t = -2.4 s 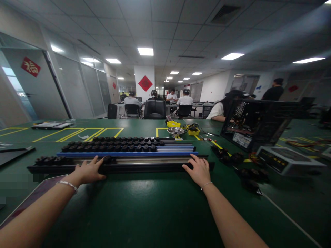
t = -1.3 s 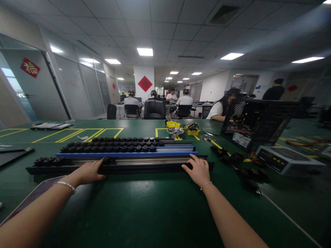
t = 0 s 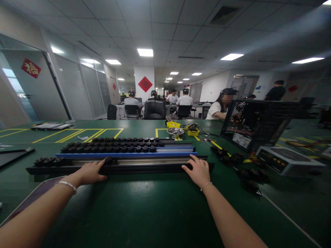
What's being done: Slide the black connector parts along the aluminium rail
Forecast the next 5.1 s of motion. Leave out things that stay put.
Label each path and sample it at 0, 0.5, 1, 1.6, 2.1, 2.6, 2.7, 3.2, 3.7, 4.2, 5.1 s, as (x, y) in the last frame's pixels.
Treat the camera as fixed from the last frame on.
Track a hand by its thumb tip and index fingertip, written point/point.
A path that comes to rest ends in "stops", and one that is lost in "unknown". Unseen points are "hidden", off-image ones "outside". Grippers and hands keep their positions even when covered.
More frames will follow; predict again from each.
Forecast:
black connector part: (110, 161) (111, 161) (112, 161) (112, 161) (113, 161) (115, 160) (115, 160) (116, 160) stops
left hand: (106, 176)/(105, 159) (106, 177)/(105, 159) (114, 165)/(109, 160) (114, 161)/(107, 162) (114, 161)/(109, 163) (116, 162)/(110, 162) (116, 162)/(110, 162) (116, 162)/(112, 163) stops

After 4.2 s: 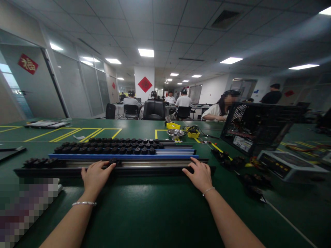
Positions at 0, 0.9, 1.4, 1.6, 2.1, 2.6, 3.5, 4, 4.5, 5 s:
left hand: (113, 163)/(109, 164) (113, 164)/(110, 164) (113, 164)/(110, 164) (113, 165)/(111, 164) (113, 164)/(111, 163) (112, 165)/(112, 164) (113, 165)/(116, 164) stops

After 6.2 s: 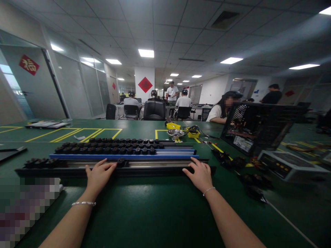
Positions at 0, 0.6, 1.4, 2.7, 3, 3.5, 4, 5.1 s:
black connector part: (122, 163) (123, 162) (124, 162) (126, 163) (127, 163) (127, 163) (128, 163) (130, 163)
left hand: (115, 165)/(118, 166) (116, 165)/(118, 166) (116, 166)/(120, 165) (118, 167)/(122, 165) (118, 167)/(122, 165) (119, 167)/(122, 165) (120, 167)/(123, 165) (123, 168)/(125, 165)

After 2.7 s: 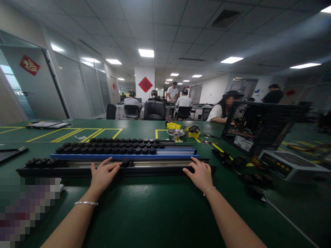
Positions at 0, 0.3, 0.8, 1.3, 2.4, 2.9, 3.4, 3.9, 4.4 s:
left hand: (119, 166)/(122, 164) (119, 166)/(123, 164) (119, 166)/(123, 165) (121, 167)/(123, 165) (123, 167)/(126, 165) (124, 168)/(127, 165) stops

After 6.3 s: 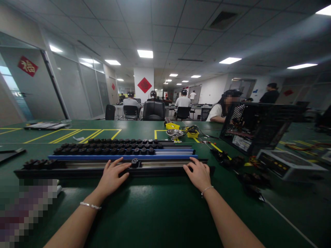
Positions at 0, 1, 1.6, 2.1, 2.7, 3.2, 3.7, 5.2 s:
black connector part: (135, 163) (136, 163) (137, 163) (138, 163) (139, 163) (140, 163) (141, 163) (144, 163)

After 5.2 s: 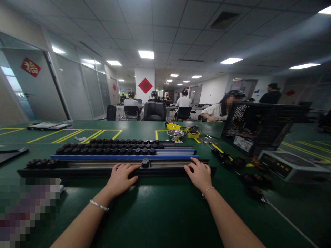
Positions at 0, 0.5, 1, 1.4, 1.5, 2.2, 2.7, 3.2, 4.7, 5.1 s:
black connector part: (145, 163) (146, 163) (147, 163) (148, 164) (148, 164) (150, 164) (152, 164) (154, 164) (157, 164) (158, 163)
left hand: (136, 176)/(140, 166) (137, 177)/(141, 166) (141, 179)/(143, 167) (140, 178)/(144, 166) (140, 178)/(144, 167) (141, 177)/(145, 167) (142, 177)/(147, 166) (145, 177)/(149, 166) unknown
right hand: (186, 166)/(188, 170) (186, 166)/(187, 169) (186, 166)/(187, 170) (186, 166)/(187, 169) (186, 166)/(187, 169) (179, 170)/(177, 165) (164, 180)/(159, 166) (163, 181)/(158, 166) (166, 178)/(160, 167) (168, 178)/(161, 166)

